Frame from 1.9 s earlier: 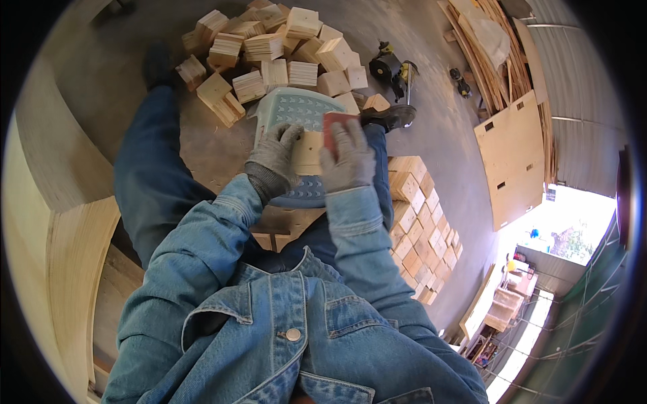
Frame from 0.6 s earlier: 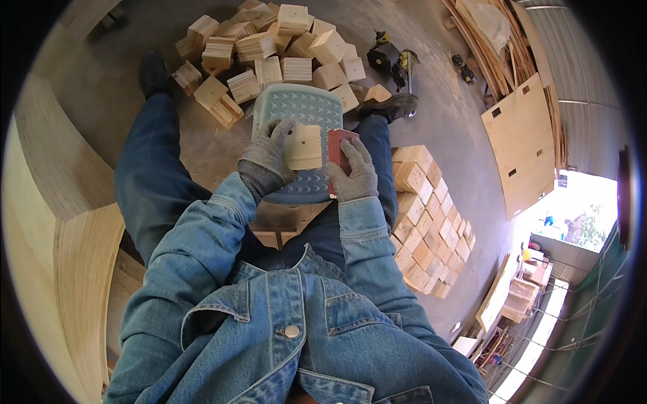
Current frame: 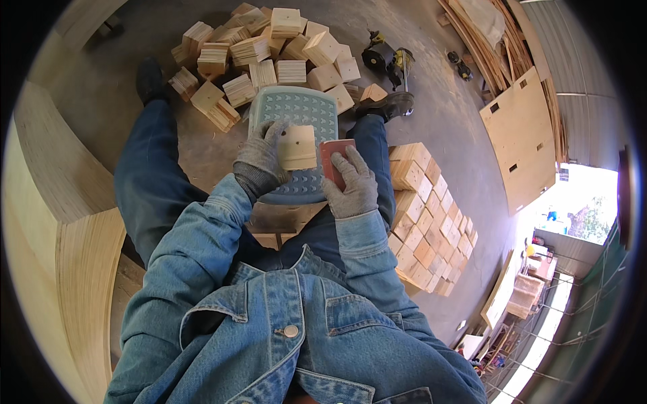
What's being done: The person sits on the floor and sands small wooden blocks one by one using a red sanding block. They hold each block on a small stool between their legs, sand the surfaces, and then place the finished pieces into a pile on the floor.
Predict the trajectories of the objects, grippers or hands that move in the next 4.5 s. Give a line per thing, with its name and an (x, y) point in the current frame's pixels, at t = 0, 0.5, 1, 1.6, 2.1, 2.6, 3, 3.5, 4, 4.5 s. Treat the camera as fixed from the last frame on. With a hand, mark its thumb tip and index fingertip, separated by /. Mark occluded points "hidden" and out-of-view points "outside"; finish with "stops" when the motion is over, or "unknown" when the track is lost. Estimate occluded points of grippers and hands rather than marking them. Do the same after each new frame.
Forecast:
red sanding block: (338, 165) (337, 166) (338, 173) (341, 165) (352, 168) (326, 165) (312, 163) (328, 163) (325, 159) (322, 156)
left hand: (286, 171)/(283, 123) (285, 171)/(283, 122) (286, 172)/(283, 122) (286, 171)/(283, 123) (287, 174)/(284, 122) (278, 177)/(275, 117) (275, 174)/(275, 120) (284, 181)/(294, 163) stops
right hand: (325, 184)/(333, 156) (325, 186)/(333, 158) (328, 191)/(334, 164) (328, 188)/(335, 159) (337, 186)/(345, 159) (315, 189)/(320, 161) (305, 191)/(305, 165) (318, 185)/(320, 157) (313, 182)/(317, 154) (310, 180)/(315, 153)

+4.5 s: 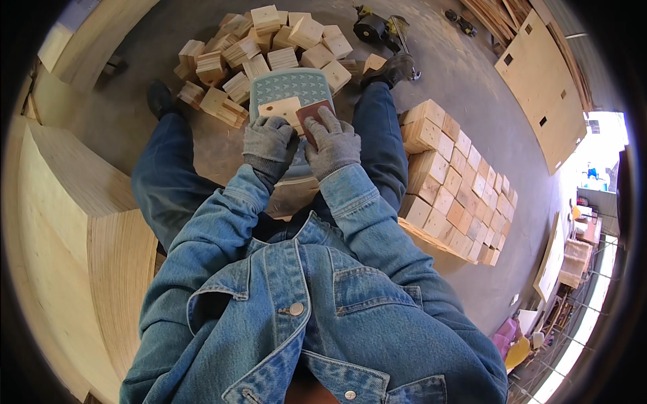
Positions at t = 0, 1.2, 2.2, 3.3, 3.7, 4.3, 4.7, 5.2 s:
small wooden block with a hole and a dark knot: (281, 114) (282, 114) (282, 120) (290, 122) (280, 120) (282, 123) stops
red sanding block: (317, 124) (318, 125) (319, 126) (338, 128) (329, 106) (331, 164) (318, 134) (308, 131)
left hand: (295, 141)/(290, 134) (291, 136)/(285, 125) (272, 153)/(250, 110) (284, 150)/(268, 109) (263, 135)/(247, 116) (268, 128)/(255, 107) (289, 153)/(266, 109) (290, 153)/(267, 110)
right hand: (311, 149)/(310, 122) (311, 149)/(311, 123) (312, 148)/(312, 121) (329, 145)/(336, 116) (323, 118)/(328, 93) (325, 176)/(331, 148) (315, 157)/(318, 126) (304, 153)/(301, 126)

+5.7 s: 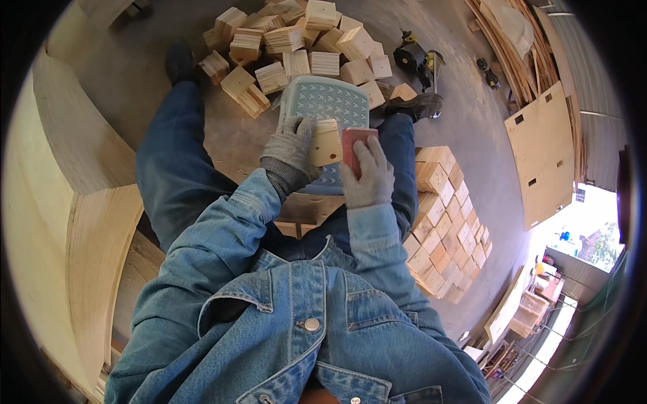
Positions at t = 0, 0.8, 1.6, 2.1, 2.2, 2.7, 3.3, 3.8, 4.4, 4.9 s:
red sanding block: (359, 155) (343, 141) (356, 123) (356, 122) (360, 122) (354, 132) (352, 137) (351, 132) stops
left hand: (315, 166)/(308, 117) (319, 165)/(309, 119) (321, 164)/(311, 117) (320, 164)/(310, 116) (320, 164)/(310, 116) (319, 166)/(311, 117) (323, 165)/(311, 118) (329, 164)/(311, 118) (333, 176)/(309, 124) (338, 179)/(309, 128)
right hand: (342, 169)/(353, 142) (329, 155)/(337, 128) (346, 129)/(357, 109) (344, 133)/(355, 110) (346, 134)/(357, 111) (344, 139)/(356, 117) (342, 142)/(353, 121) (342, 133)/(355, 116) (334, 134)/(347, 113) (336, 138)/(350, 119)

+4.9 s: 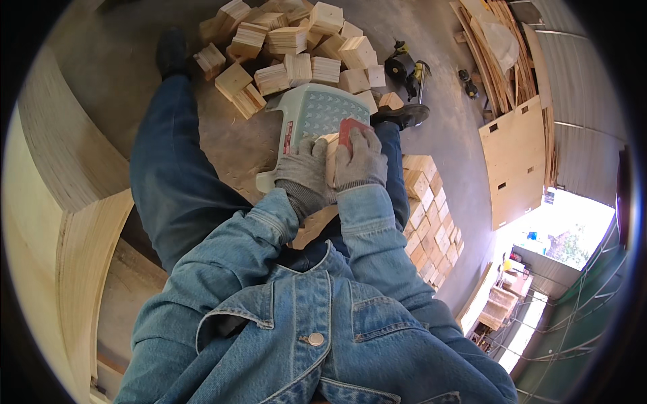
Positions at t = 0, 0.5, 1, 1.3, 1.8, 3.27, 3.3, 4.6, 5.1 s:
red sanding block: (353, 142) (356, 137) (366, 128) (357, 131) (355, 134) (362, 116) (362, 118) (354, 134) (352, 146)
right hand: (343, 149)/(355, 131) (350, 138)/(361, 121) (357, 133)/(367, 117) (346, 138)/(359, 121) (341, 140)/(354, 118) (355, 114)/(364, 103) (356, 115)/(365, 103) (352, 130)/(357, 116) (352, 145)/(358, 127)

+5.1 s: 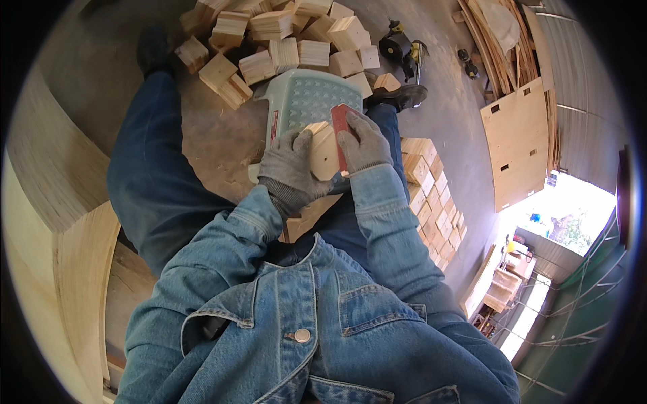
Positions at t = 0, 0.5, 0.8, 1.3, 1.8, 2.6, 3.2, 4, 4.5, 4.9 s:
red sanding block: (344, 136) (347, 149) (350, 132) (352, 152) (359, 137) (351, 151) (348, 147) (347, 144) (368, 125) (357, 141)
right hand: (343, 135)/(350, 115) (342, 150)/(353, 127) (345, 135)/(354, 114) (344, 156)/(354, 133) (353, 140)/(363, 118) (342, 154)/(355, 131) (339, 153)/(352, 127) (337, 150)/(350, 126) (359, 124)/(371, 107) (349, 145)/(358, 125)

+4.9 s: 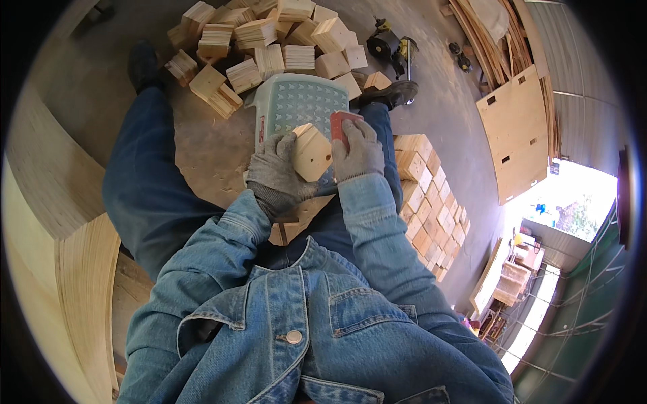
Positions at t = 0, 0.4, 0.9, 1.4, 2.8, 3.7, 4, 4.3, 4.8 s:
small wooden block with a hole and a dark knot: (310, 151) (312, 150) (313, 150) (310, 151) (308, 150) (300, 158) stops
red sanding block: (345, 138) (352, 137) (351, 121) (344, 154) (352, 150) (342, 172) (333, 167) (319, 163) (333, 175)
left hand: (312, 182)/(291, 130) (315, 183)/(289, 129) (314, 183)/(290, 131) (311, 182)/(292, 130) (306, 183)/(288, 128) (287, 185)/(283, 120) (293, 183)/(288, 123) stops
right hand: (337, 144)/(345, 123) (344, 141)/(353, 119) (343, 128)/(351, 110) (338, 156)/(350, 134) (352, 149)/(361, 130) (346, 167)/(348, 148) (339, 163)/(338, 146) (325, 157)/(323, 141) (340, 168)/(334, 154)

